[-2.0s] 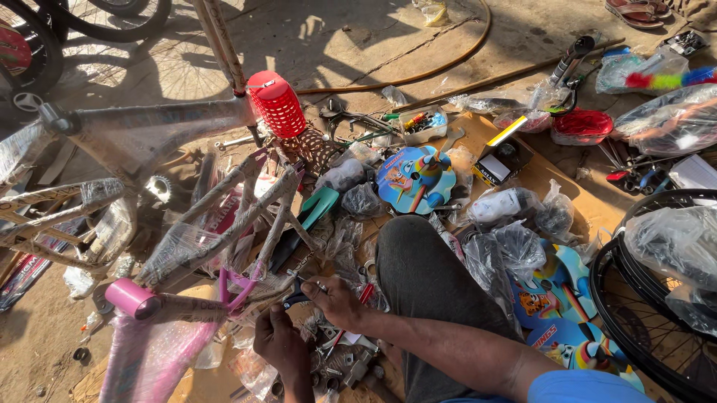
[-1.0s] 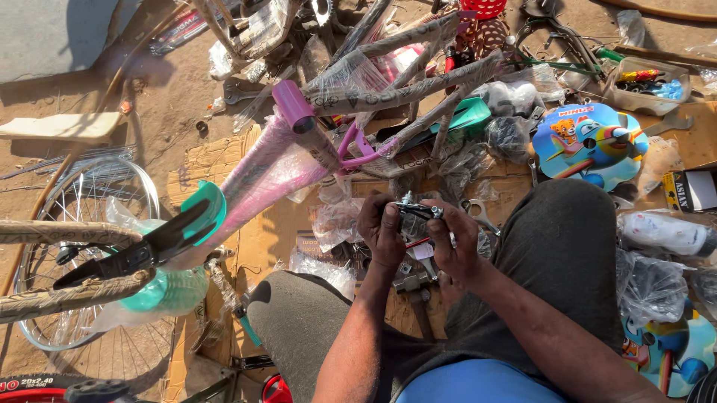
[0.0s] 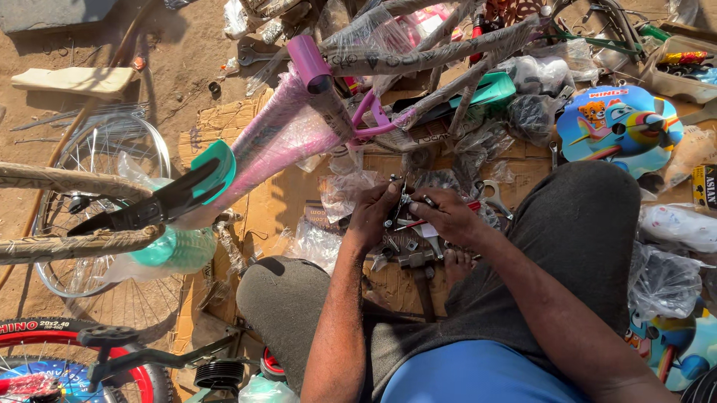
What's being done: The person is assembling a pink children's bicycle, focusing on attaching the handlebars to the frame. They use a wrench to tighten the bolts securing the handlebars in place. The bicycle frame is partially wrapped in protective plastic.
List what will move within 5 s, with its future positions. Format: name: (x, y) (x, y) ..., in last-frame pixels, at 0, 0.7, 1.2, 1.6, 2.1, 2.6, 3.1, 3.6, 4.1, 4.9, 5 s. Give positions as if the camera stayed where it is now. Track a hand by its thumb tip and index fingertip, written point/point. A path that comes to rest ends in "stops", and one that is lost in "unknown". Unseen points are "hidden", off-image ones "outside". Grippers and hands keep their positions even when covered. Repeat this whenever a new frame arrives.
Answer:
black and silver brake caliper: (403, 201) (379, 204) (406, 205) (411, 199) (412, 200) (412, 197) (414, 201) (416, 207) (420, 201) (413, 206) (413, 208)
left hand: (396, 187)/(410, 192) (367, 182)/(384, 190) (399, 187)/(412, 195) (402, 180)/(413, 195) (404, 182)/(419, 193) (406, 181)/(420, 194) (410, 184)/(417, 201) (417, 189)/(419, 202) (417, 184)/(428, 199) (407, 188)/(419, 205) (408, 188)/(420, 205)
right hand: (414, 208)/(411, 208) (399, 206)/(399, 202) (416, 188)/(414, 197) (423, 195)/(424, 189) (423, 200)/(422, 188) (420, 187)/(417, 193) (421, 199)/(421, 191) (427, 206)/(427, 196) (430, 190)/(429, 200) (426, 193)/(426, 197) (420, 196)/(420, 199)

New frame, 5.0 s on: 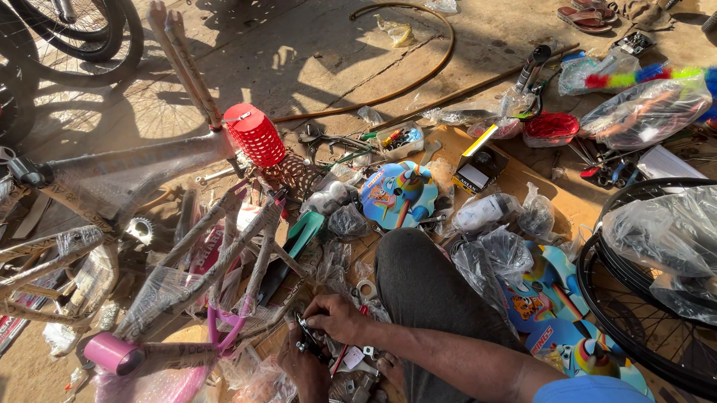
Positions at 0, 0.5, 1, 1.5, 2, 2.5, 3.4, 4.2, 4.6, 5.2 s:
black and silver brake caliper: (307, 336) (308, 338) (314, 331) (307, 332) (308, 344) (305, 338) (308, 329) (309, 318) (305, 317) (299, 313)
left hand: (289, 324)/(310, 329) (291, 326)/(310, 327) (299, 304)/(316, 307) (293, 315)/(304, 315) (291, 325)/(301, 328) (294, 325)/(304, 327) (299, 323)/(302, 321) (302, 313)/(304, 312) (281, 302)/(283, 296) (274, 314)/(283, 306)
right hand: (306, 321)/(308, 323) (312, 316)/(314, 317) (315, 315)/(315, 316) (410, 153)/(467, 96) (351, 242)/(350, 233) (310, 317)/(308, 312) (309, 316)/(307, 315) (309, 303)/(309, 307) (311, 297)/(315, 319) (308, 299)/(306, 303)

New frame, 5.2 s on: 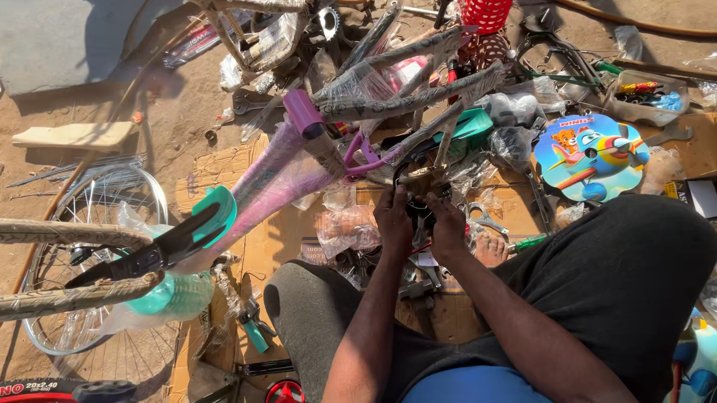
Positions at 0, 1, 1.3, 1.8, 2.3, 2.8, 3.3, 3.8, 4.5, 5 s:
pink bicycle frame wrapped in plastic: (297, 157) (306, 164) (316, 167) (303, 173) (283, 181) (284, 183) (287, 183) (285, 183) (298, 160) (297, 168)
black and silver brake caliper: (418, 204) (415, 171) hidden hidden hidden hidden hidden hidden hidden (412, 172)
left hand: (400, 190)/(410, 189) (381, 195)/(377, 193) (382, 195)/(380, 194) (384, 196)/(382, 194) (390, 198)/(389, 196) (394, 199)/(392, 197) (397, 199)/(395, 198) (399, 200)/(398, 200) (386, 191)/(387, 189) (357, 187)/(356, 184)
right hand: (432, 198)/(425, 200) (406, 168)/(411, 175) (410, 172)/(426, 168) (399, 179)/(422, 171) (391, 194)/(416, 175) (388, 191)/(417, 173) (390, 192)/(417, 176) (389, 191)/(416, 174) (406, 162)/(405, 155) (406, 169)/(403, 173)

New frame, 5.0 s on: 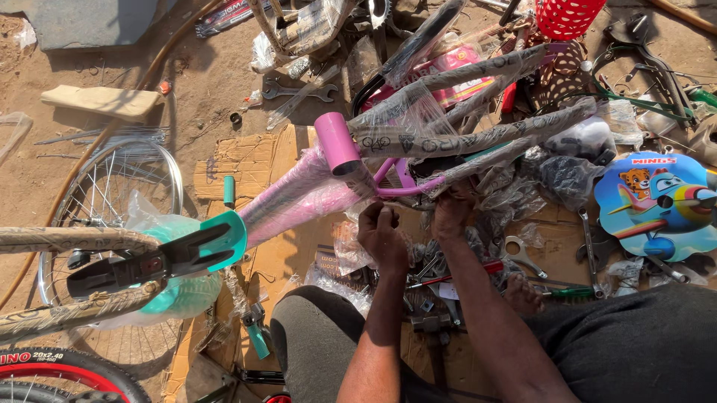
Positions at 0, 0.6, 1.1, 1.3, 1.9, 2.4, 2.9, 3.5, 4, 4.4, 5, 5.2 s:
pink bicycle frame wrapped in plastic: (325, 181) (337, 175) (332, 175) (335, 173) (319, 181) (332, 184) (327, 186) (332, 193) (314, 168) (320, 170) (315, 192) (314, 196)
black and silver brake caliper: (448, 190) (442, 196) (426, 201) (427, 201) hidden hidden hidden hidden hidden hidden hidden hidden
hammer with wooden handle: (435, 345) (435, 345) (435, 345) (435, 345) (435, 345) (435, 345) (435, 345) (435, 345) (435, 345) (436, 357) (460, 303) (475, 259)
left hand: (386, 208)/(385, 203) (361, 208)/(380, 207) (386, 196)/(401, 202) (396, 197)/(396, 198) (405, 177)/(406, 163) (399, 144)/(397, 135) (400, 146)/(398, 138) (402, 149)/(401, 142) (412, 148)/(405, 128) (412, 147)/(407, 129) (409, 160)/(401, 150) (404, 169)/(402, 158)
right hand: (442, 186)/(438, 189) (444, 188)/(443, 188) (435, 191)/(437, 181) (438, 189)/(439, 180) (429, 193)/(433, 188) (433, 183)/(437, 174) (424, 193)/(433, 186) (417, 203)/(422, 195) (475, 203)/(475, 197) (414, 354)/(441, 350) (449, 299)/(448, 295) (460, 261)/(465, 255)

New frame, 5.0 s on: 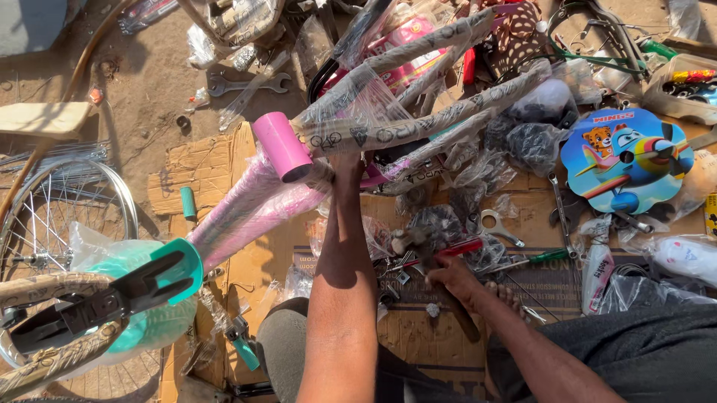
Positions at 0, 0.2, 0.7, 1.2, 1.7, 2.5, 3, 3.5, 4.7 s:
pink bicycle frame wrapped in plastic: (278, 188) (277, 191) (277, 189) (280, 189) (285, 192) (280, 178) (277, 173) (278, 184) (284, 190)
hammer with wooden handle: (440, 280) (451, 232) (438, 193) (433, 197) (423, 210) (424, 192) (424, 187) (421, 199) (443, 186)
right hand: (428, 278)/(427, 273) (435, 239)/(440, 232) (416, 179)/(427, 171) (412, 196)/(411, 183) (407, 198)/(407, 189) (409, 192)/(408, 182) (407, 195)/(404, 184) (407, 202)/(405, 190) (416, 187)/(421, 175)

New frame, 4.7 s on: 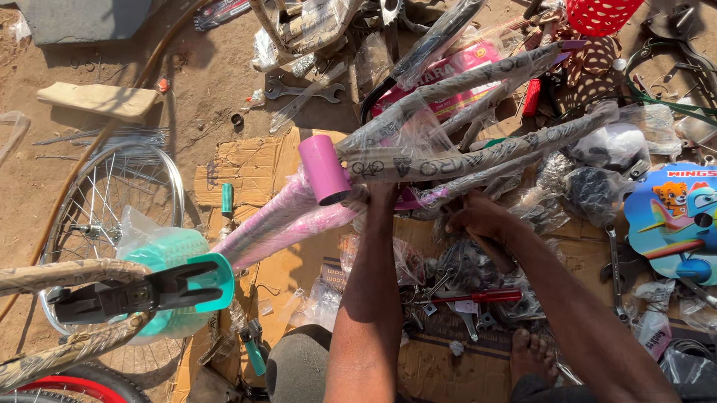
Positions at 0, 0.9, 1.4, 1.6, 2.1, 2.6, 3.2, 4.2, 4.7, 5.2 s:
pink bicycle frame wrapped in plastic: (314, 206) (289, 219) (294, 208) stops
hammer with wooden handle: (479, 233) outside outside outside hidden hidden hidden hidden hidden hidden
left hand: (405, 166)/(394, 155) (402, 221)/(384, 207) (381, 259)/(427, 261) (370, 250)/(413, 249) (357, 231)/(411, 222) (370, 228)/(413, 212) (421, 196)/(425, 187) (431, 187)/(441, 181) (433, 190)/(442, 186) (429, 193)/(438, 186)
right hand: (447, 218)/(455, 206) (450, 297)/(452, 292) (418, 319)/(402, 303) (425, 297)/(415, 280) (402, 274)/(382, 262) (409, 261)/(399, 251) (382, 176)/(384, 161) (391, 180)/(383, 170) (391, 186)/(390, 181) (390, 184)/(385, 183)

